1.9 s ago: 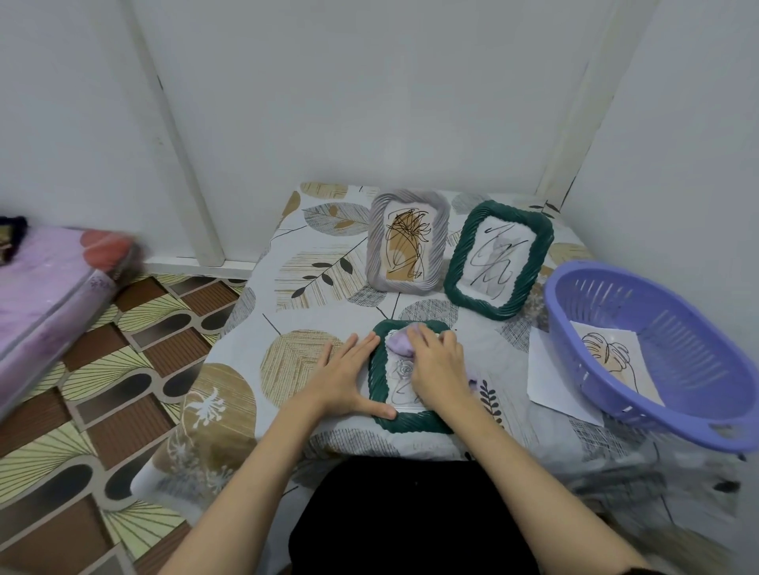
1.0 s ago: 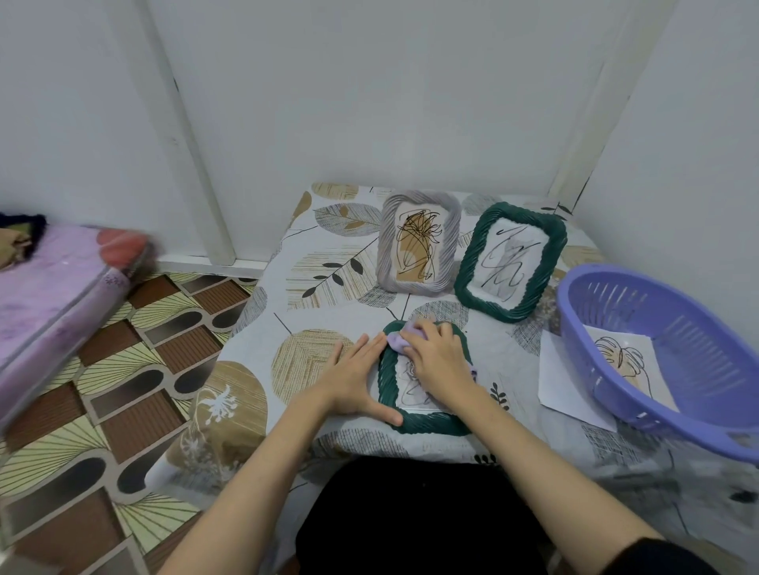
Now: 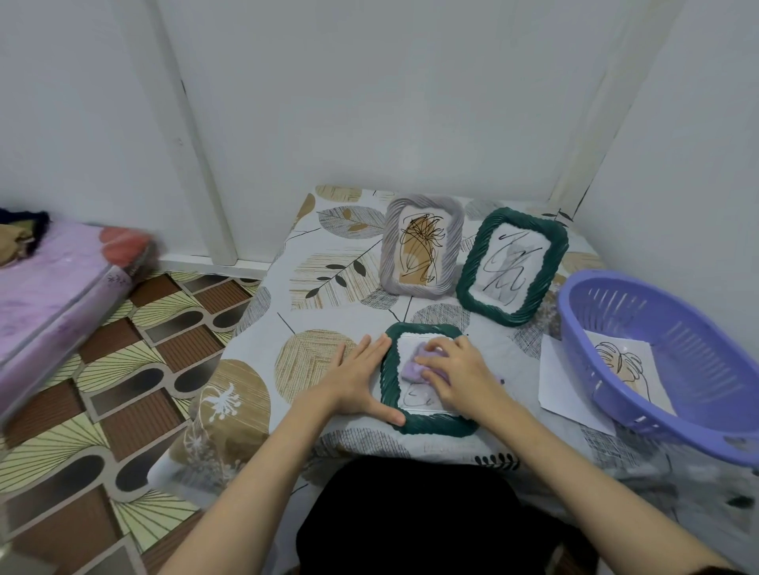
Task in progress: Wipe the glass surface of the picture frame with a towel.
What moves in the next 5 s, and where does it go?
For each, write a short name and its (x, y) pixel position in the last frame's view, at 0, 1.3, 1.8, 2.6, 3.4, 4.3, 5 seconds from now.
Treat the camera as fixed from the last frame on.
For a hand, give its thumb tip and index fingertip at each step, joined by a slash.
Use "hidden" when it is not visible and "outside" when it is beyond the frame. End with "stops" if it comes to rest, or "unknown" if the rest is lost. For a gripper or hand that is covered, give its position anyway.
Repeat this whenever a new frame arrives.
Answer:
lilac towel: (417, 366) (438, 389) (454, 408) (450, 382) (403, 380) (463, 362) (318, 373)
left hand: (404, 422)/(390, 336) (413, 422)/(392, 341) (417, 427)/(392, 342) (417, 428)/(392, 342) (410, 432)/(388, 340) (422, 371)/(398, 332) (318, 355)/(312, 330)
right hand: (419, 367)/(416, 360) (445, 393)/(440, 391) (469, 415)/(462, 414) (463, 394)/(457, 385) (403, 383)/(395, 376) (469, 352)/(471, 355) (383, 376)/(380, 352)

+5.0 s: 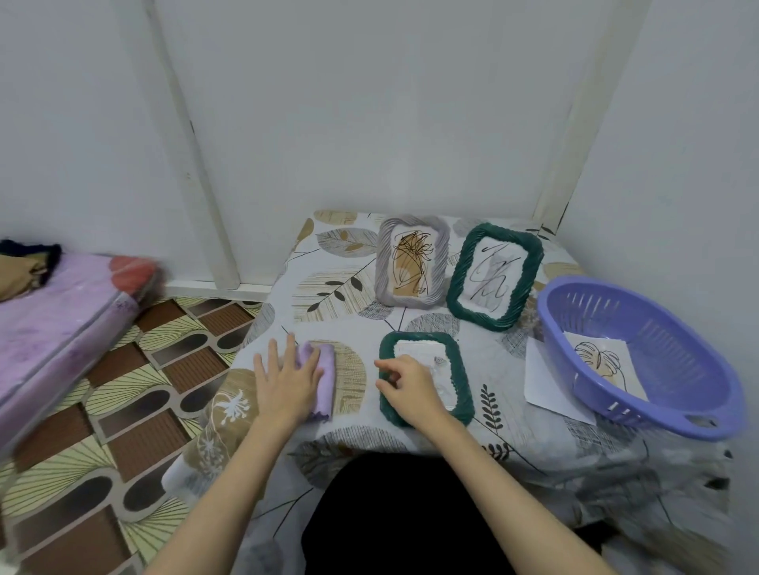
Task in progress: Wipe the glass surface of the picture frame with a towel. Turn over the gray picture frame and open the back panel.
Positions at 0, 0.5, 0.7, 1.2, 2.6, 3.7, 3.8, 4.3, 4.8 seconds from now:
green picture frame with rose drawing: (426, 378) (424, 378) (426, 373) (398, 340) (309, 262) (318, 266) stops
gray picture frame: (412, 261) (412, 261) (412, 261) (412, 261) (412, 261) (412, 261) (412, 261) (411, 259) (410, 277)
paper with ochre plant drawing: (410, 262) (410, 262) (410, 262) (410, 262) (410, 262) (410, 262) (410, 262) (411, 261) (410, 278)
left hand: (320, 361)/(314, 339) (403, 372)/(384, 346) (395, 369)/(385, 339) (367, 339)/(347, 291) (295, 275)/(269, 236) (296, 288)/(269, 252) (302, 283)/(290, 253) (387, 279)/(366, 249) (382, 285)/(378, 256)
right hand: (380, 377)/(377, 356) (454, 386)/(459, 351) (456, 382)/(467, 340) (424, 348)/(456, 307) (324, 257)/(341, 216) (361, 279)/(359, 236) (382, 284)/(381, 245) (429, 274)/(446, 237) (429, 282)/(451, 245)

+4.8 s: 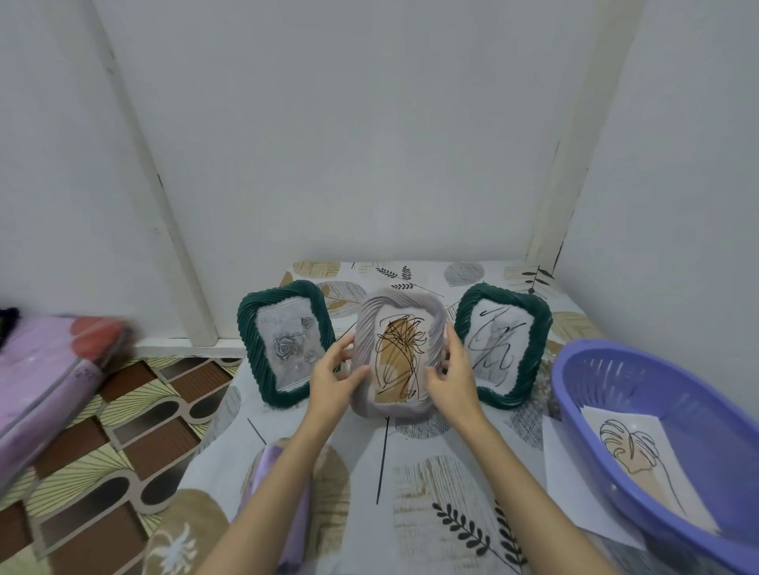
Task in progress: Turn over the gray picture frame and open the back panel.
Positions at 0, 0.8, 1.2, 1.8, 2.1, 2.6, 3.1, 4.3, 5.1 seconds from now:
gray picture frame: (398, 354) (456, 482) (423, 534) (428, 537) (431, 529) outside outside outside outside
brown cardboard back panel: hidden (446, 463) (416, 507) (422, 506) (422, 502) (421, 511) (419, 505) (423, 509) (454, 503)
paper with ochre plant drawing: (398, 356) hidden hidden hidden hidden hidden hidden hidden outside
left hand: (366, 367)/(360, 332) (375, 411)/(376, 390) (382, 440)/(369, 406) (394, 427)/(382, 421) (388, 416)/(384, 416) (402, 490)/(399, 474) outside/(381, 530) (411, 497)/(407, 491) (386, 442)/(437, 444)
right hand: (422, 362)/(445, 315) (493, 435)/(499, 377) (457, 448)/(445, 410) (441, 421)/(441, 415) (445, 413)/(442, 407) (457, 544)/(449, 486) (463, 572)/(459, 529) (424, 490)/(439, 521) (457, 460)/(438, 456)

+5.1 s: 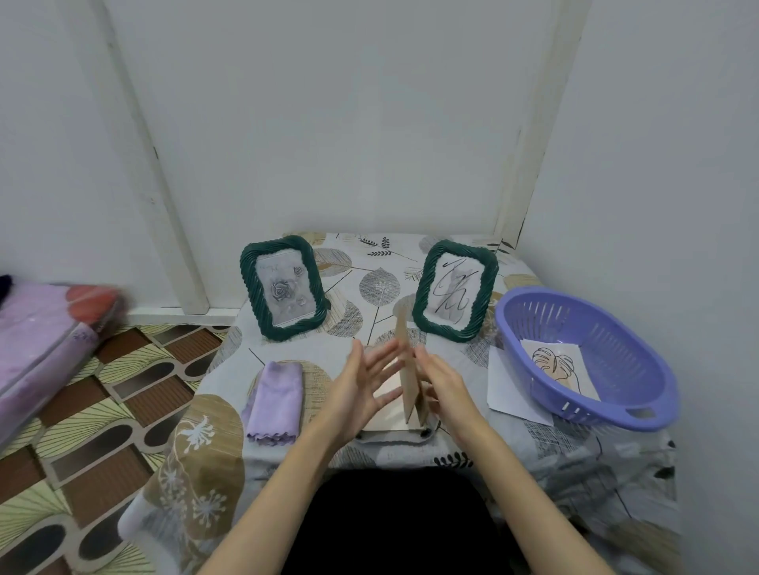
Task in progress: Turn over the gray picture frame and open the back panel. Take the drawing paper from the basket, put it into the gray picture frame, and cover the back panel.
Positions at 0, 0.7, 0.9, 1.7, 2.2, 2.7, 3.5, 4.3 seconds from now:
brown cardboard back panel: (408, 370) (452, 395) (439, 399) (445, 395) stops
paper with ochre plant drawing: (387, 415) (387, 415) (387, 415) (359, 382) (357, 373) (432, 354) (526, 382) (514, 390)
left hand: (362, 342)/(401, 347) (327, 405)/(341, 386) (321, 405)/(336, 372) (349, 388)/(340, 370) (345, 376)/(340, 381) (405, 356)/(413, 334) (507, 394)/(501, 365) (545, 363)/(517, 323)
right hand: (414, 352)/(401, 352) (466, 397)/(474, 389) (451, 402)/(463, 399) (375, 412)/(378, 398) (375, 383)/(375, 377) (475, 349)/(476, 326) (532, 366)/(527, 333) (577, 399)/(596, 374)

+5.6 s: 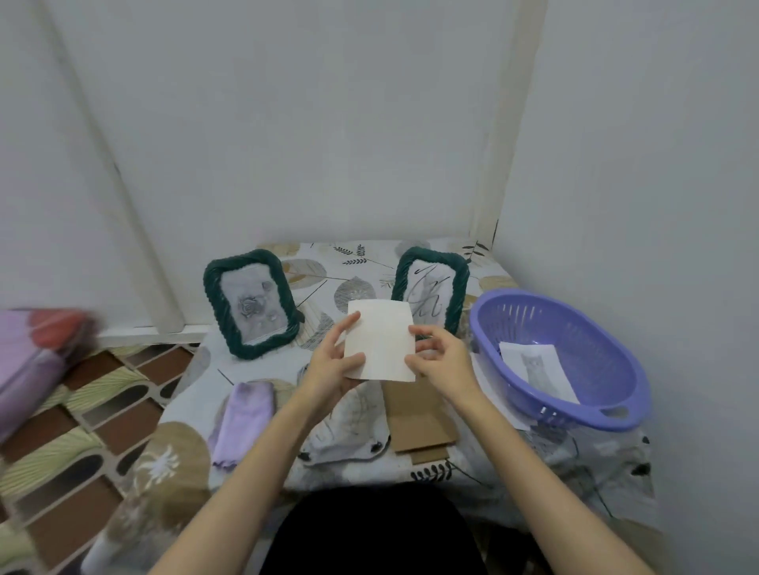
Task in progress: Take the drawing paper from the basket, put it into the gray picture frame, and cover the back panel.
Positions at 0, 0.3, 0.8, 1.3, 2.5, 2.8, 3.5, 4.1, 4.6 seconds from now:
brown cardboard back panel: (419, 416) (419, 416) (419, 416) (419, 416) (419, 416) (406, 408) (379, 388) (357, 375) (331, 403)
paper with monstera leaf drawing: (379, 340) (337, 381) (333, 404) (332, 406) (334, 409) (330, 409) (321, 421) (321, 421) hidden
left hand: (365, 359)/(362, 314) (319, 393)/(314, 359) (311, 424)/(311, 402) (313, 431)/(313, 406) (328, 429)/(315, 380) (326, 431)/(315, 381) (348, 345)/(359, 339) (335, 388)/(334, 343) (310, 425)/(306, 375)
right hand: (408, 359)/(407, 331) (368, 399)/(363, 373) (364, 416)/(361, 396) (362, 427)/(363, 403) (354, 399)/(358, 377) (400, 398)/(435, 393) (396, 352)/(384, 351) (382, 378)/(390, 346) (358, 412)/(367, 366)

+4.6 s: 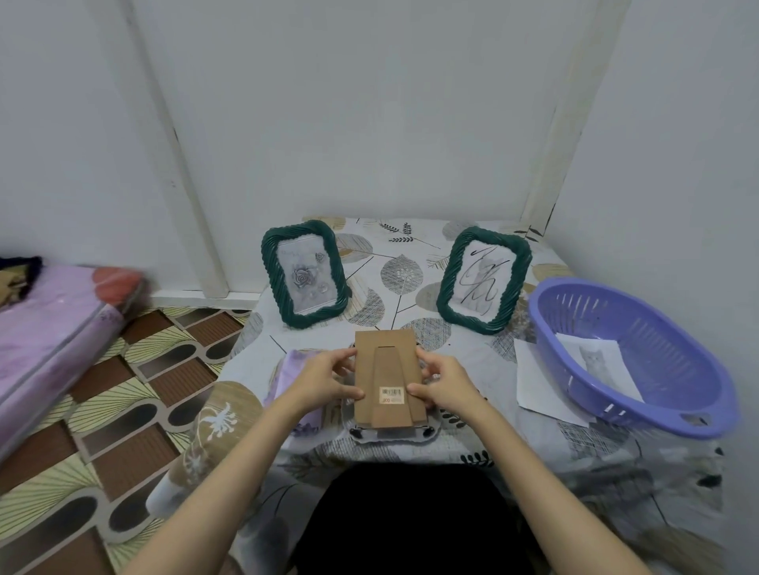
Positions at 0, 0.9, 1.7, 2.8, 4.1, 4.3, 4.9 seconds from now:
brown cardboard back panel: (388, 378) (388, 384) (397, 389) (406, 392) stops
left hand: (362, 397)/(357, 348) (362, 401)/(361, 354) (373, 406)/(369, 380) (405, 389)/(391, 357) (380, 358)/(376, 343) (381, 357)/(378, 349) (414, 387)/(404, 368)
right hand: (409, 390)/(418, 345) (413, 405)/(413, 367) (425, 400)/(427, 391) (424, 360)/(421, 340) (425, 357)/(423, 345) (425, 358)/(423, 345) (433, 360)/(431, 343)

